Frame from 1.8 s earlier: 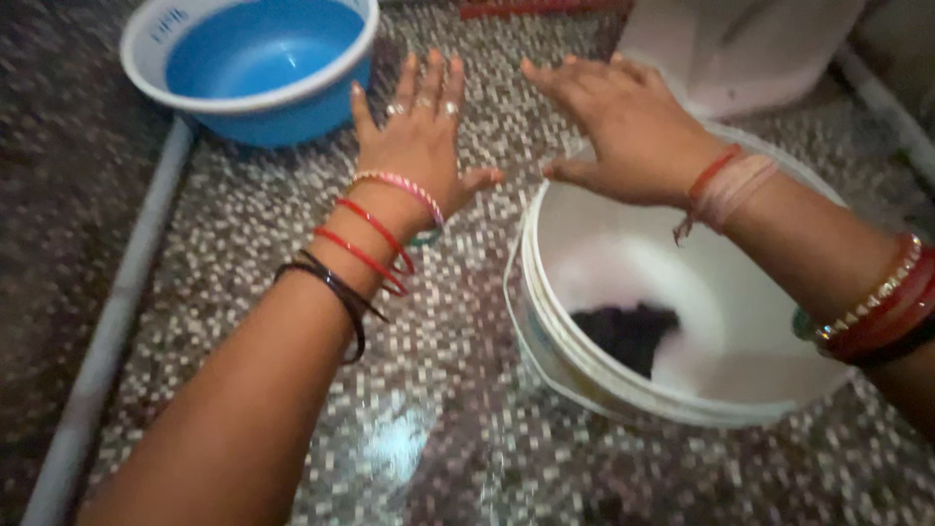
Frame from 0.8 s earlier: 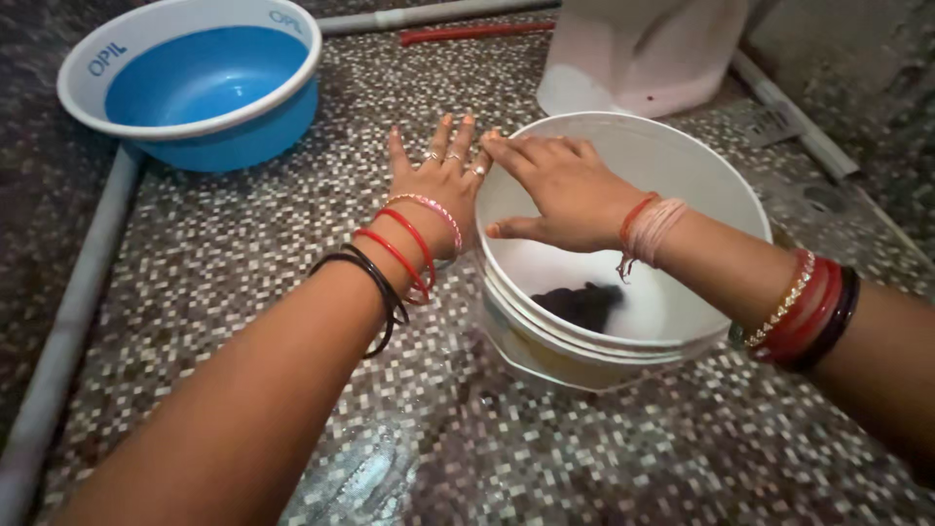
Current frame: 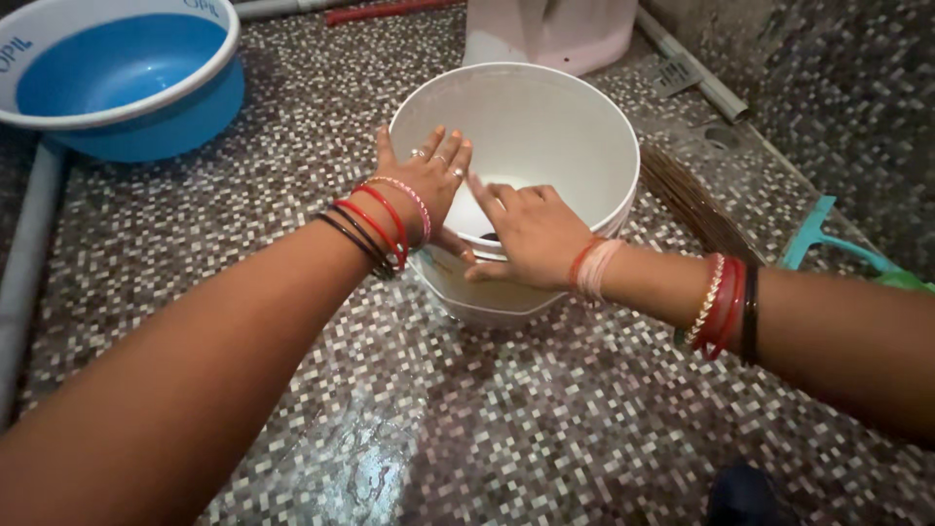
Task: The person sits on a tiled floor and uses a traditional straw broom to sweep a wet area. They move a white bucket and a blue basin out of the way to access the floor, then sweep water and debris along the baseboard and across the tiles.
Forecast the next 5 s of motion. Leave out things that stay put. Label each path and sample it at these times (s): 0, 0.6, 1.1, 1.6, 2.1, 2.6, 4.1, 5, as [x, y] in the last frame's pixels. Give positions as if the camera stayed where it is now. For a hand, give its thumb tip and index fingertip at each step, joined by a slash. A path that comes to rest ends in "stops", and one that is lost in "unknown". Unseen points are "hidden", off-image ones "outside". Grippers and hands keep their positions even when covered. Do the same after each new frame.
white plastic bucket: [511, 197] [515, 163] [524, 125] [507, 128] stops
straw hand broom: [716, 226] [716, 226] [716, 226] [716, 226] [716, 226] [716, 226] [629, 445] [329, 240]
left hand: [466, 269]/[464, 142] [475, 201]/[475, 101] [498, 195]/[485, 94] [562, 192]/[597, 89] [642, 212]/[689, 142] [623, 259]/[661, 184] [411, 326]/[438, 210] [294, 186]/[196, 111]
right hand: [468, 283]/[474, 170] [473, 221]/[474, 182] [495, 123]/[496, 102] [569, 133]/[578, 71] [642, 215]/[679, 161] [699, 295]/[758, 250] [628, 413]/[622, 402] [294, 223]/[292, 221]

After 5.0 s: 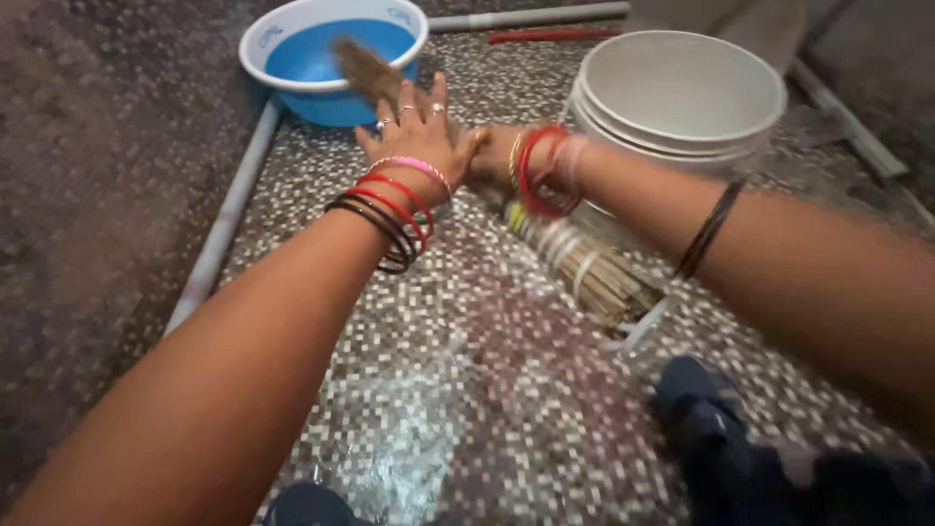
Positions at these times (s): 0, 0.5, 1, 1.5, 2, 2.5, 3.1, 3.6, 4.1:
straw hand broom: [489, 187] [444, 160] [351, 173] [382, 262] [337, 246] [406, 239] [405, 250] [336, 218] [393, 223]
left hand: [488, 133]/[436, 70] [456, 137]/[467, 159] [352, 160]/[353, 171] [407, 275]/[407, 288] [346, 240]/[356, 254] [424, 248]/[406, 234] [420, 264]/[420, 272] [338, 217]/[348, 231] [403, 218]/[395, 221]
right hand: [465, 170]/[461, 171] [437, 158]/[441, 143] [378, 215]/[375, 227] [403, 294]/[405, 292] [358, 260]/[349, 273] [417, 263]/[408, 262] [418, 282]/[400, 281] [362, 230]/[345, 249] [404, 244]/[399, 240]

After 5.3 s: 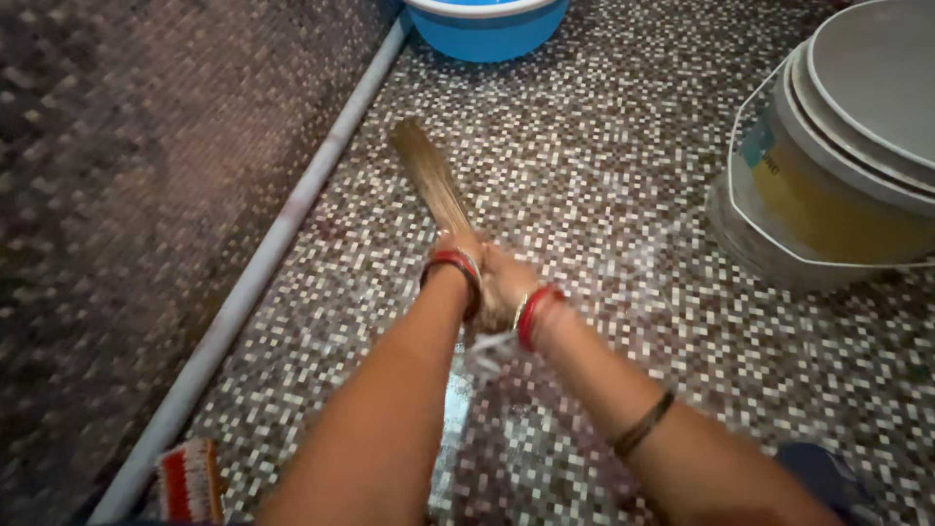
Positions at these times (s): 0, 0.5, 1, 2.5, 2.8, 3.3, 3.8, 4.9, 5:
straw hand broom: [456, 226] [519, 193] [508, 222] [464, 227] [513, 186] [481, 229] [437, 199] [473, 230] [496, 226]
left hand: [477, 236]/[469, 244] [528, 213]/[520, 211] [514, 240]/[498, 239] [486, 237]/[470, 241] [513, 203]/[507, 203] [491, 251]/[477, 255] [449, 217]/[447, 222] [488, 256]/[477, 255] [500, 247]/[492, 252]
right hand: [482, 243]/[458, 243] [531, 234]/[516, 222] [525, 265]/[511, 252] [499, 264]/[486, 257] [523, 238]/[530, 217] [510, 272]/[490, 269] [471, 240]/[469, 223] [504, 274]/[497, 261] [514, 264]/[503, 254]

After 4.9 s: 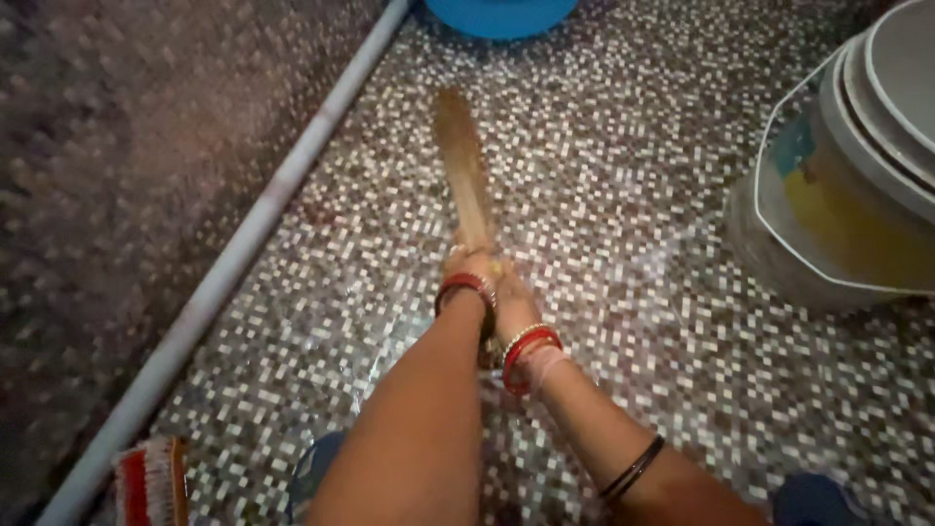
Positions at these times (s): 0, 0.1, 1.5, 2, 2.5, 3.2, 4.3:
straw hand broom: [475, 222] [499, 219] [473, 232] [461, 188] [545, 219] [504, 228] [502, 183]
left hand: [489, 251]/[477, 249] [503, 243]/[493, 246] [481, 249]/[469, 249] [459, 220]/[458, 231] [539, 240]/[527, 236] [501, 250]/[487, 247] [497, 204]/[484, 205]
right hand: [506, 273]/[499, 258] [517, 263]/[505, 250] [505, 270]/[481, 261] [480, 245]/[487, 227] [550, 276]/[548, 265] [522, 270]/[497, 262] [523, 239]/[515, 223]

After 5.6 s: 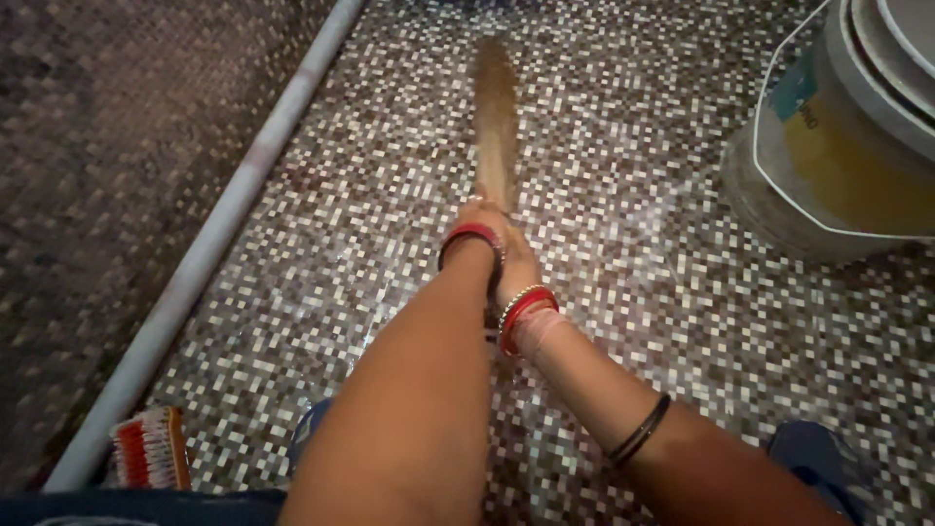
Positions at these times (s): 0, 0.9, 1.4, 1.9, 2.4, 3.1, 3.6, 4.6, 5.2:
straw hand broom: [497, 183] [523, 178] [429, 173] [488, 154] [458, 187] [438, 180] [477, 146] [422, 179] [431, 170]
left hand: [486, 196]/[480, 207] [529, 198]/[507, 200] [449, 173]/[433, 184] [493, 179]/[470, 175] [470, 207]/[445, 199] [450, 206]/[438, 208] [474, 167]/[468, 177] [423, 178]/[424, 188] [438, 195]/[443, 198]
right hand: [515, 226]/[484, 225] [539, 232]/[516, 222] [467, 205]/[455, 195] [504, 222]/[505, 204] [490, 246]/[464, 243] [468, 224]/[452, 216] [489, 215]/[495, 181] [453, 203]/[443, 193] [455, 226]/[447, 202]

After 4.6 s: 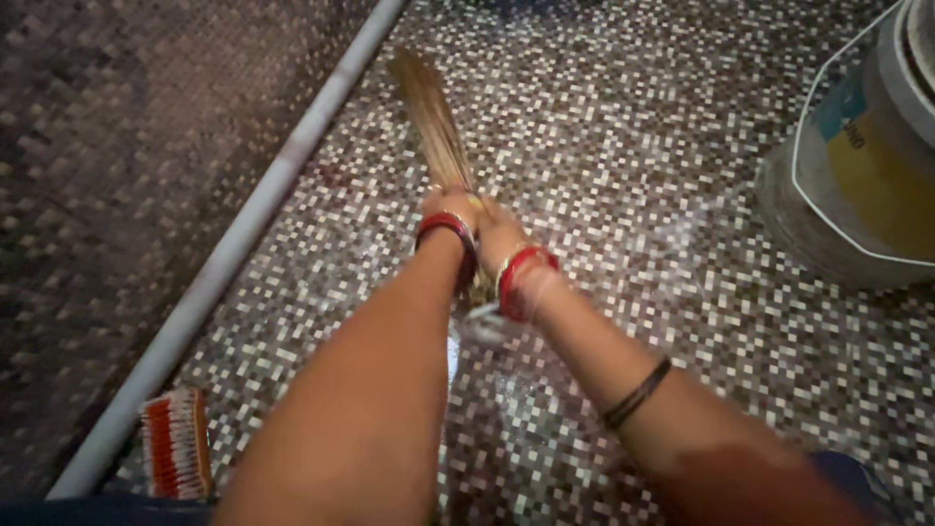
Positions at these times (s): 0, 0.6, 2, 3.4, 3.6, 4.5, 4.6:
straw hand broom: [451, 178] [461, 169] [560, 163] [519, 174] [550, 158] [560, 170] [577, 169]
left hand: [452, 177]/[452, 187] [466, 194]/[471, 198] [559, 184]/[543, 165] [534, 199]/[505, 193] [559, 176]/[535, 149] [562, 185]/[550, 181] [574, 178]/[560, 172]
right hand: [481, 204]/[472, 193] [483, 226]/[475, 202] [555, 216]/[547, 201] [538, 232]/[519, 219] [552, 212]/[553, 194] [561, 169]/[536, 196] [574, 173]/[554, 187]

